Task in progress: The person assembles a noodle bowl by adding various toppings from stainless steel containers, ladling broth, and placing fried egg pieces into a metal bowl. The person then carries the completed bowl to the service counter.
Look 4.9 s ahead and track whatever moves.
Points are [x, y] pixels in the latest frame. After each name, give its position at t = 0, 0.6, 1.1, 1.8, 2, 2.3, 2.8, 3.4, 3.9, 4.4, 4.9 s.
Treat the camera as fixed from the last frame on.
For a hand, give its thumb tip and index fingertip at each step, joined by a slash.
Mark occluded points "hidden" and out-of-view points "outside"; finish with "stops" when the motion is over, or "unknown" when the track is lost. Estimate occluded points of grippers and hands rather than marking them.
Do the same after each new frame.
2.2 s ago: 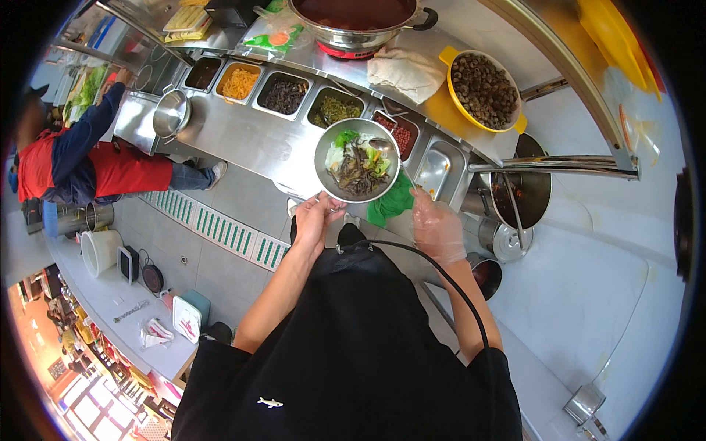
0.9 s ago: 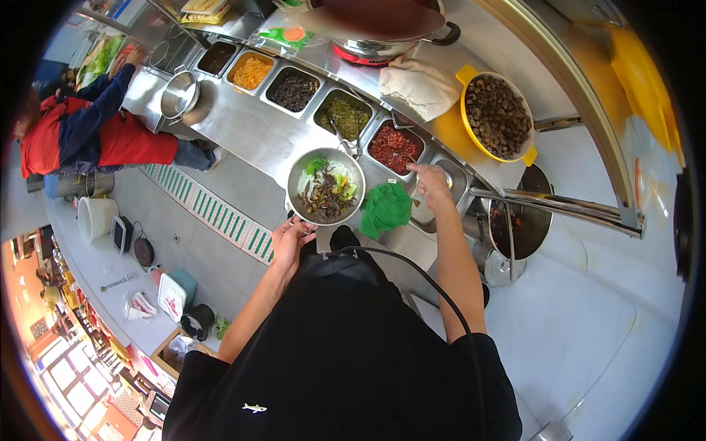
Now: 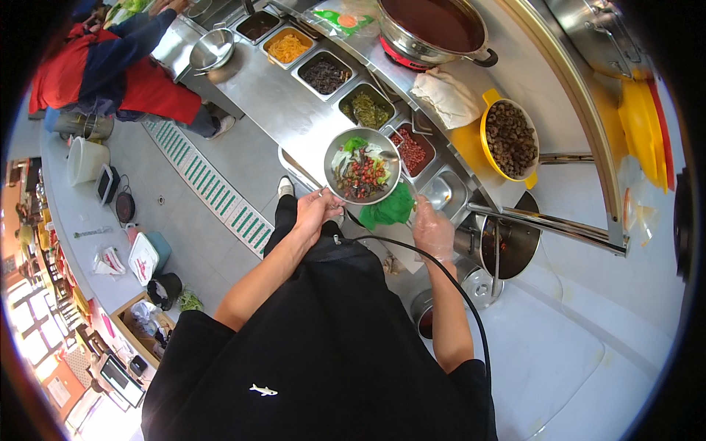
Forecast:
metal noodle bowl with handles: [362, 165] [316, 177] [282, 165] [280, 166] [318, 184] [361, 202] [374, 205] [378, 202] stops
small metal serving spoon: [394, 163] [408, 157] [412, 162] stops
green cloth: [389, 207] [389, 207] [389, 198] [325, 140] stops
long-handled metal ladle: [498, 237] [498, 237] [498, 237] [498, 237] [498, 237] [504, 234] [493, 222] [488, 245] [500, 243] [496, 230] [496, 227]
left hand: [330, 193]/[337, 195] [277, 209]/[282, 208] [251, 203]/[253, 199] [240, 187]/[244, 189] [272, 197]/[277, 196] [310, 213]/[313, 210] [328, 223]/[332, 221] [335, 227]/[335, 218] [290, 272]/[287, 266] [304, 266]/[301, 258] [300, 268]/[296, 260]
right hand: [418, 210]/[418, 198] [407, 175]/[401, 182] [371, 206]/[395, 196] [348, 183]/[354, 176] [420, 261]/[423, 260] [491, 285]/[497, 288] [477, 264]/[476, 269] [497, 275]/[491, 288] [499, 270]/[495, 279] [493, 276]/[493, 270] [489, 262]/[488, 267]

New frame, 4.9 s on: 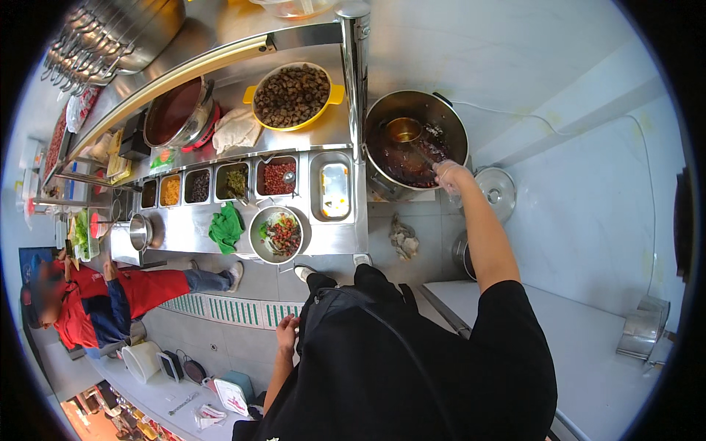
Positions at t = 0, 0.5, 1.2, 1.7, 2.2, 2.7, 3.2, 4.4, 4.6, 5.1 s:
long-handled metal ladle: [414, 144] [403, 157] [431, 149] [432, 157] [422, 181] [413, 200] [387, 213] [308, 236] stops
left hand: [296, 320]/[293, 316] [299, 320]/[298, 317] [303, 321]/[301, 318] [295, 313]/[295, 308] [282, 302]/[283, 296] [287, 267]/[284, 254] [281, 271]/[284, 263] [272, 314]/[275, 310] stops
right hand: [436, 177]/[439, 181] [435, 174]/[442, 186] [456, 170]/[461, 172] [464, 189]/[466, 204] [457, 234]/[452, 248] [448, 258]/[443, 271] [430, 275]/[426, 291] [357, 296]/[365, 307] [352, 296]/[362, 308] [354, 296]/[369, 307]

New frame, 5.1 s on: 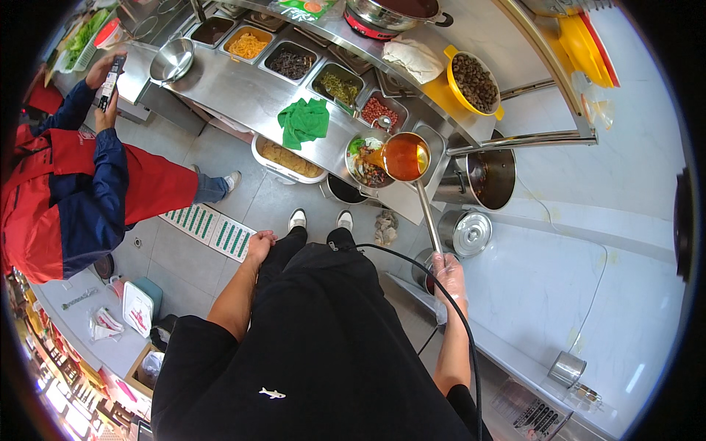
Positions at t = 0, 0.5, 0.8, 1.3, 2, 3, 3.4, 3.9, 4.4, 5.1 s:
long-handled metal ladle: [418, 183] [423, 181] [428, 180] [430, 178] [421, 180] [507, 197] [478, 176] [479, 174] [472, 175] [481, 172]
left hand: [270, 236]/[272, 233] [269, 236]/[271, 233] [267, 237]/[269, 234] [266, 237]/[269, 234] [263, 244]/[264, 241] [298, 244]/[295, 241] [302, 255]/[300, 252] [305, 262]/[302, 258] [308, 261]/[305, 257] [311, 262]/[307, 257]
right hand: [436, 255]/[439, 269] [439, 257]/[442, 267] [440, 259]/[442, 267] [440, 261]/[445, 265] [426, 257]/[424, 262] [502, 240]/[496, 247] [487, 203]/[488, 214] [488, 199]/[487, 208] [486, 201]/[484, 209] [494, 198]/[493, 204]

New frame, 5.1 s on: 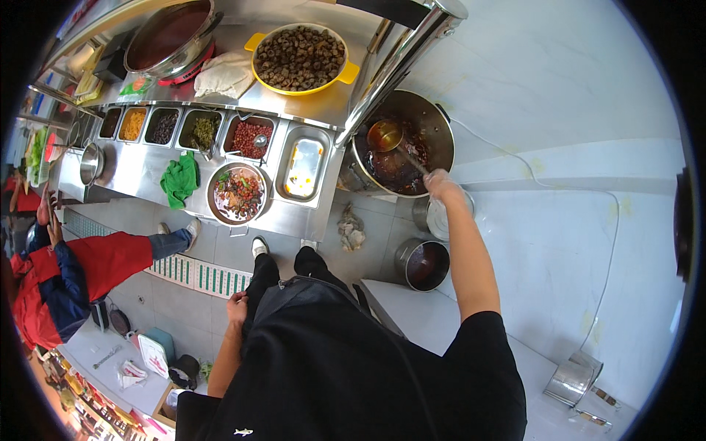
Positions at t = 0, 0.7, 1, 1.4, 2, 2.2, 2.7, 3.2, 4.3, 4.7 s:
long-handled metal ladle: [399, 150] [412, 157] [431, 170] [427, 179] [394, 211] [387, 217] [334, 229] [289, 206] [274, 196] [271, 198]
left hand: [245, 297]/[243, 293] [243, 297]/[241, 292] [245, 284]/[245, 280] [236, 290]/[237, 287] [223, 295]/[224, 291] [221, 296]/[222, 292] [225, 296]/[226, 294] [229, 299]/[231, 296] stops
right hand: [426, 178]/[430, 184] [438, 189]/[442, 192] [453, 206]/[461, 217] [448, 239]/[442, 250] [410, 275]/[401, 282] [403, 282]/[394, 290] [365, 301]/[361, 310] [328, 285]/[337, 293] [315, 278]/[334, 277] [312, 282]/[329, 277]

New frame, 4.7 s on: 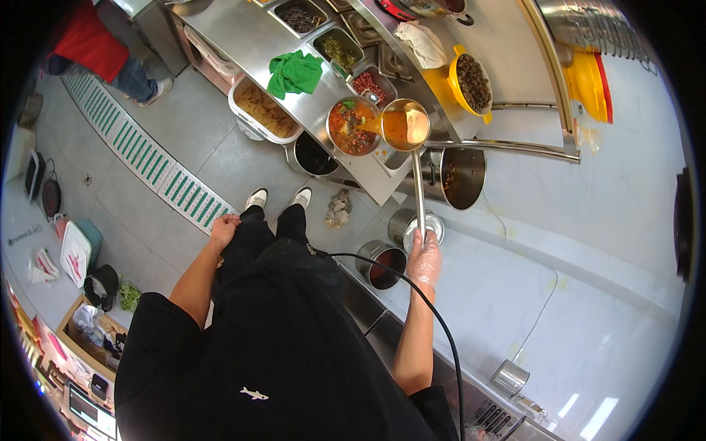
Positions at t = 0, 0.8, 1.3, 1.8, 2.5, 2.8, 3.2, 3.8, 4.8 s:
long-handled metal ladle: [416, 153] [423, 147] [416, 145] [399, 158] [470, 189] [448, 173] [441, 179] [448, 177] [471, 184]
left hand: [236, 222]/[238, 220] [232, 223]/[235, 222] [232, 222]/[234, 222] [230, 222]/[232, 222] [247, 217]/[247, 215] [250, 222]/[248, 219] [252, 226]/[249, 223] [254, 223]/[252, 220] [259, 217]/[256, 214]
right hand: [420, 231]/[423, 233] [414, 235]/[423, 234] [402, 239]/[413, 238] [401, 238]/[388, 241] [465, 227]/[456, 236] [454, 202]/[453, 214] [450, 204]/[449, 214] [457, 207]/[457, 215] [472, 221]/[468, 230]

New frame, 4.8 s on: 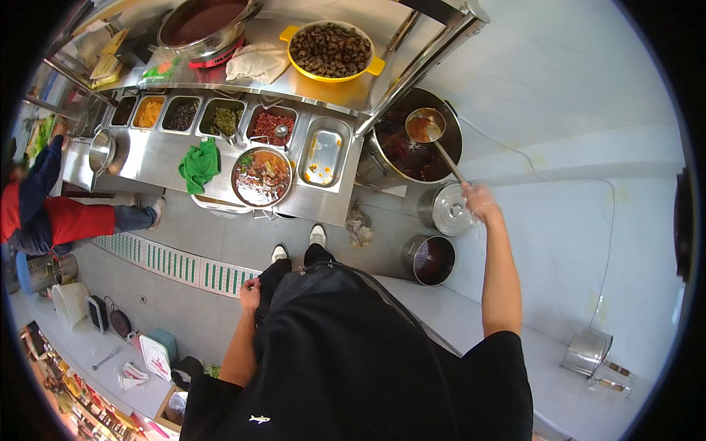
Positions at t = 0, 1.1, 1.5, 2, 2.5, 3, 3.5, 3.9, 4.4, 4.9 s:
long-handled metal ladle: [437, 143] [407, 215] [356, 218] [323, 179] [301, 178] [302, 175] [309, 182] [391, 190] [432, 158] [429, 135]
left hand: [257, 282]/[256, 280] [234, 291]/[236, 289] [235, 292]/[237, 291] [238, 293]/[240, 291] [238, 296]/[240, 293] [238, 296]/[239, 294] [244, 291]/[245, 288] [256, 279]/[256, 278] [278, 244]/[284, 246] [382, 434]/[440, 392]
right hand: [461, 184]/[465, 195] [426, 275]/[416, 287] [387, 287]/[382, 301] [353, 253]/[360, 264] [339, 254]/[353, 257] [336, 257]/[349, 260] [355, 268]/[350, 276] [428, 284]/[417, 291] [446, 220]/[439, 230] [434, 186]/[443, 185]

